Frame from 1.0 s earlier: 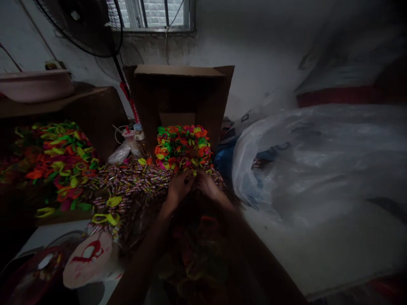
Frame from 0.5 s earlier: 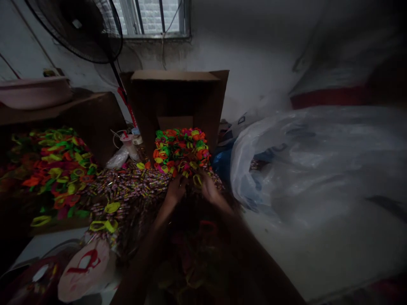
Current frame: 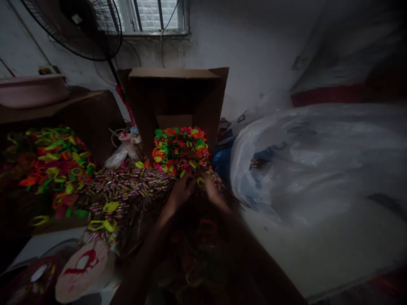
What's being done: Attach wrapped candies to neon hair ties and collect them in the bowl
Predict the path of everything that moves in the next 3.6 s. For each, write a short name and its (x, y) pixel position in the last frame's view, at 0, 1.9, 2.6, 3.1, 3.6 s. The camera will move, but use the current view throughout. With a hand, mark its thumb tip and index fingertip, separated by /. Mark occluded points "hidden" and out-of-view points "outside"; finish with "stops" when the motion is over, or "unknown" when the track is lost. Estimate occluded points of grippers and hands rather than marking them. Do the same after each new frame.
neon yellow hair tie: (200, 180) (201, 180) (200, 179) (181, 263) (181, 263)
left hand: (194, 180)/(195, 180) (198, 181)/(197, 181) (197, 181)/(194, 182) (176, 200)/(171, 201) (179, 185)/(181, 184)
right hand: (199, 170)/(194, 170) (201, 169)/(194, 170) (205, 168)/(198, 171) (198, 171)/(194, 173) (189, 179)/(188, 171)

